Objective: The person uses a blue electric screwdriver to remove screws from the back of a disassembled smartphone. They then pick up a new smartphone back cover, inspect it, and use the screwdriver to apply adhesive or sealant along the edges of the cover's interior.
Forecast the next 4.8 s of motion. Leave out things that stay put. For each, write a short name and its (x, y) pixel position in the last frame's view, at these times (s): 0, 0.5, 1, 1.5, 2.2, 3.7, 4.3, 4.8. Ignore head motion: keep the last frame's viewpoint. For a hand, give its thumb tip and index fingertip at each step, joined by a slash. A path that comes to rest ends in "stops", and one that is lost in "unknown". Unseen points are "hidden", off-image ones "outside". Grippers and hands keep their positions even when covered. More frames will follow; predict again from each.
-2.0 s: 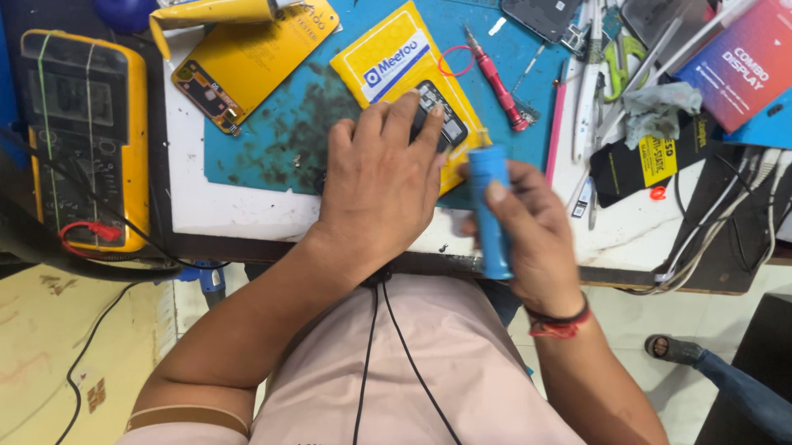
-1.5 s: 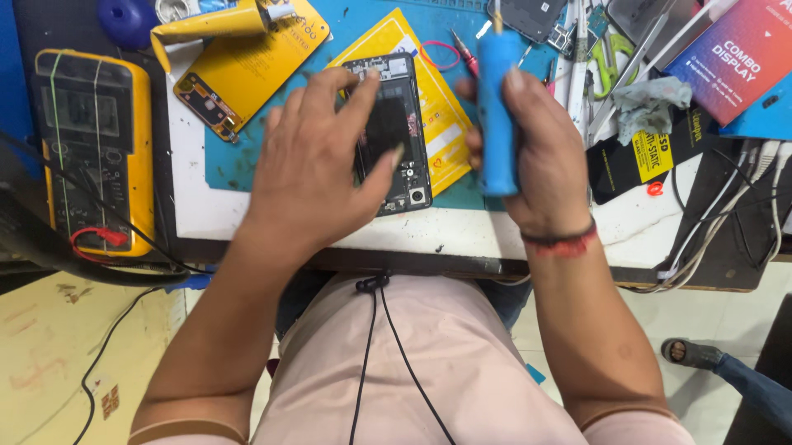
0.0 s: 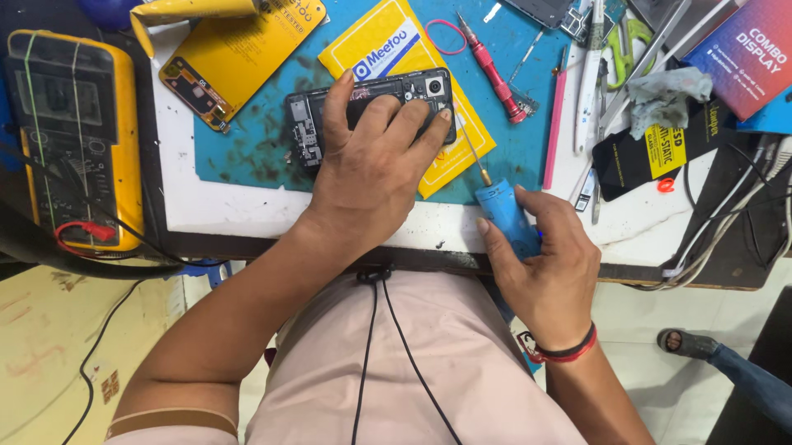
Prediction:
blue electric screwdriver tool: (509, 220) (507, 219) (509, 224) (507, 227) (506, 243) (499, 247) stops
left hand: (418, 150)/(437, 119) (419, 150)/(442, 116) (419, 151)/(443, 112) (419, 152)/(443, 113) (417, 149)/(430, 127) (428, 161)/(433, 124) (407, 165)/(422, 81) (410, 163)/(424, 82)
right hand: (489, 222)/(520, 193) (487, 222)/(519, 193) (490, 227)/(520, 199) (485, 231)/(516, 205) (484, 244)/(517, 217) (477, 253)/(509, 226) (471, 251)/(502, 224) (470, 251)/(501, 224)

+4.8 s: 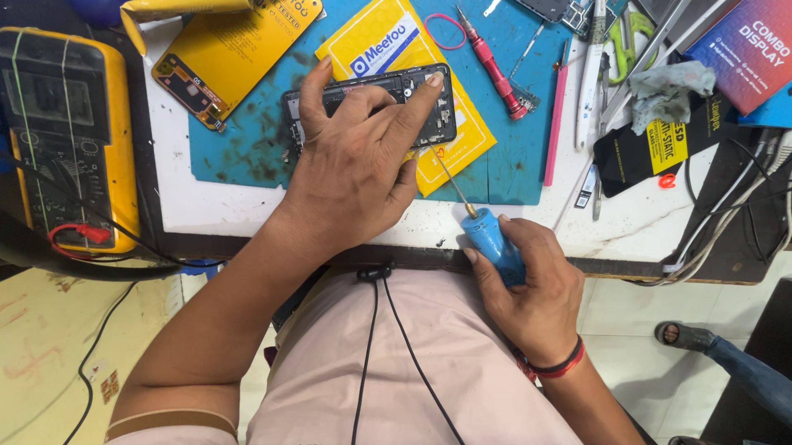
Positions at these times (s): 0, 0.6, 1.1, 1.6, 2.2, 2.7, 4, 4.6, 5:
blue electric screwdriver tool: (495, 247) (502, 247) (528, 193) (509, 193) (518, 196) (575, 214) (585, 138) stops
smartphone with Meetoo screen film and open back: (370, 114) (371, 114) (404, 134) (405, 138) (407, 139) (400, 146) (412, 188) (409, 181) (408, 182)
left hand: (411, 161)/(426, 79) (410, 169)/(429, 85) (413, 183)/(382, 99) (421, 184)/(385, 109) (422, 186)/(400, 84) (409, 199)/(397, 113) (328, 113)/(445, 140) (325, 110)/(435, 118) (325, 109)/(435, 131)
right hand: (472, 250)/(503, 223) (481, 250)/(512, 222) (501, 199)/(538, 161) (489, 206)/(516, 167) (492, 202)/(532, 164) (545, 210)/(596, 187) (436, 243)/(436, 248) (435, 234)/(435, 242) (434, 235)/(434, 241)

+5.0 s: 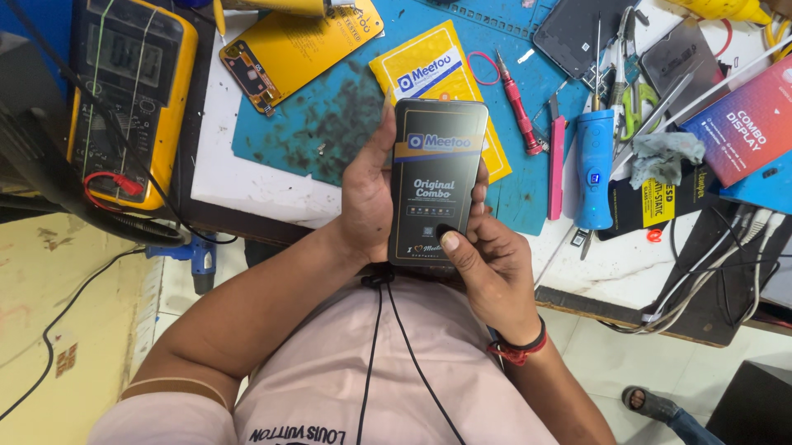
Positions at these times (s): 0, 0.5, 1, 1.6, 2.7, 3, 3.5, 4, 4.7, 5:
smartphone with Meetoo screen film and open back: (437, 183) (435, 184) (435, 184) (406, 165) (396, 160) (395, 160) (386, 152) (392, 155) (393, 159) (396, 160)
left hand: (380, 104)/(471, 139) (378, 105)/(468, 141) (374, 111)/(470, 143) (332, 96)/(438, 118) (317, 98)/(434, 130) (316, 97)/(434, 128) (300, 89)/(427, 125) (309, 96)/(427, 113) unknown
right hand: (449, 238)/(447, 244) (447, 242)/(444, 244) (449, 242)/(441, 238) (434, 247)/(426, 231) (434, 250)/(434, 239) (434, 250)/(429, 253) (483, 218)/(488, 187) (460, 234)/(445, 239) (460, 235)/(444, 247) (459, 236)/(445, 248)

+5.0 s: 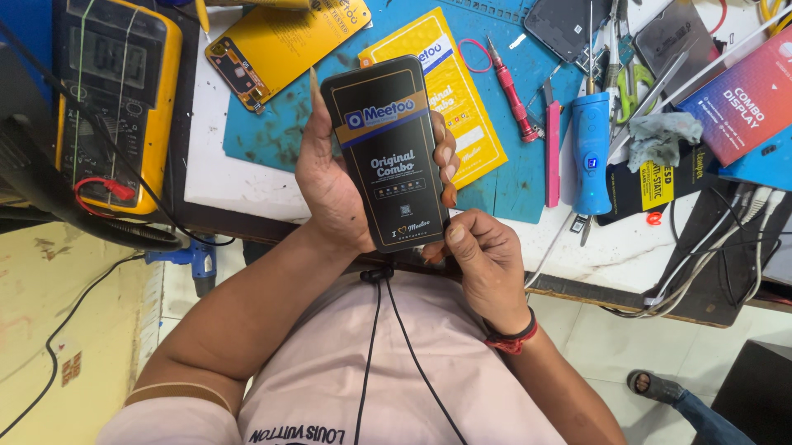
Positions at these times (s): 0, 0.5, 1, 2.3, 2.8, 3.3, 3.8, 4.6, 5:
smartphone with Meetoo screen film and open back: (389, 155) (394, 159) (414, 174) (411, 171) (431, 144) (460, 102) stops
dark grey phone back cover: (567, 23) (567, 23) (567, 23) (567, 23) (567, 23) (567, 23) (572, 11) (430, 135) (416, 138)
left hand: (303, 97)/(428, 131) (307, 97)/(429, 118) (333, 103)/(453, 142) (330, 99)/(447, 136) (310, 107)/(416, 91) (322, 127)/(359, 129) (360, 138)/(398, 164) (324, 58)/(483, 79) (340, 74)/(472, 82)
right hand: (456, 229)/(442, 242) (457, 231)/(440, 232) (448, 243)/(429, 225) (459, 239)/(433, 238) (474, 202)/(463, 190) (521, 83)/(542, 110) (557, 46)/(571, 52) (562, 155)/(624, 134) (558, 159)/(612, 135)

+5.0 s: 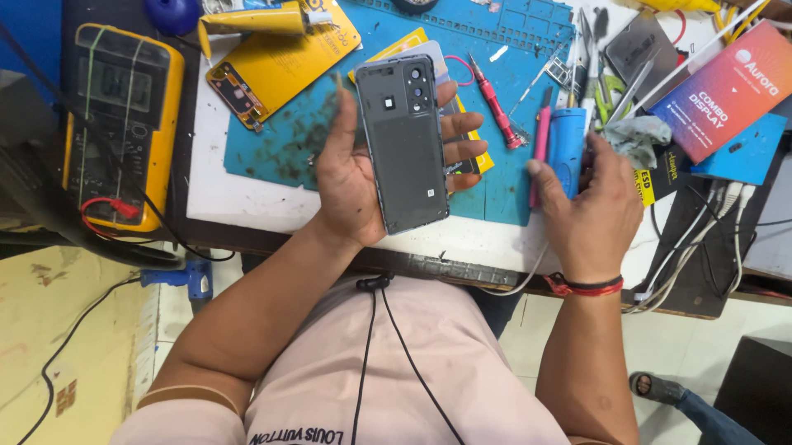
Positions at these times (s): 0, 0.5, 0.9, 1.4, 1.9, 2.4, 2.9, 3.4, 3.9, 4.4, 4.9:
blue electric screwdriver tool: (567, 152) (567, 215) (476, 267) (479, 265) (474, 268) (467, 271) (464, 274) (454, 281) (449, 282) (446, 278) (437, 270)
dark grey phone back cover: (402, 143) (406, 149) (367, 115) (340, 115) (342, 115) (342, 114) (341, 113) (345, 110) (346, 113) (349, 115) (362, 124)
left hand: (332, 91)/(453, 93) (337, 97)/(446, 101) (256, 91)/(396, 59) (258, 87)/(368, 55) (259, 91)/(368, 54) (255, 89)/(363, 61) (244, 94)/(361, 55) (221, 104)/(363, 61) (216, 116)/(363, 59) (216, 123)/(368, 64) (241, 130)/(413, 93)
right hand: (539, 162)/(588, 137) (587, 197)/(564, 183) (457, 283)/(483, 245) (457, 270)/(486, 244) (452, 273)/(483, 248) (448, 278)/(478, 249) (445, 283)/(473, 253) (434, 293)/(461, 261) (428, 296)/(455, 262) (426, 291)/(454, 260) (415, 283)/(442, 249)

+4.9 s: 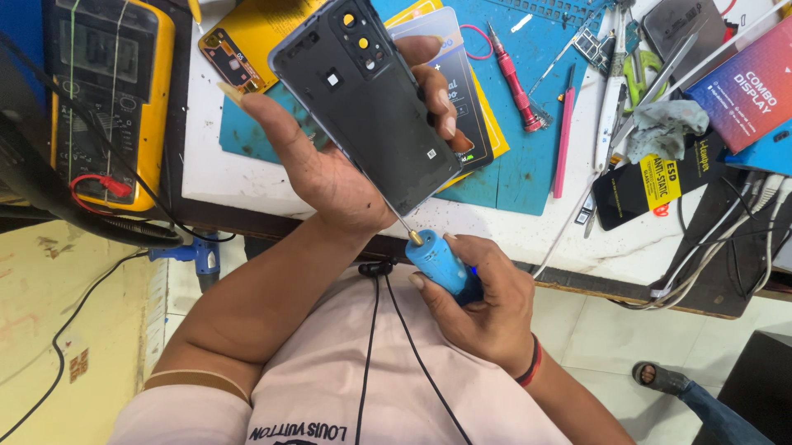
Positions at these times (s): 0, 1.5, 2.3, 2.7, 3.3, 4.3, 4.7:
blue electric screwdriver tool: (442, 265) (441, 269) (443, 266) (443, 269) (447, 241) (441, 246) (452, 227)
dark grey phone back cover: (365, 108) (372, 110) (368, 106) (360, 105) (404, 132) (406, 134) (412, 142)
left hand: (232, 110)/(423, 73) (267, 94)/(411, 90) (264, 101)/(408, 82) (256, 101)/(399, 75) (322, 132)/(444, 113) (324, 128)/(457, 105) (336, 138)/(461, 109)
right hand: (418, 278)/(448, 244) (417, 285)/(448, 249) (420, 282)/(447, 243) (421, 284)/(449, 248) (420, 257)/(452, 214) (417, 262)/(448, 219) (428, 240)/(467, 204)

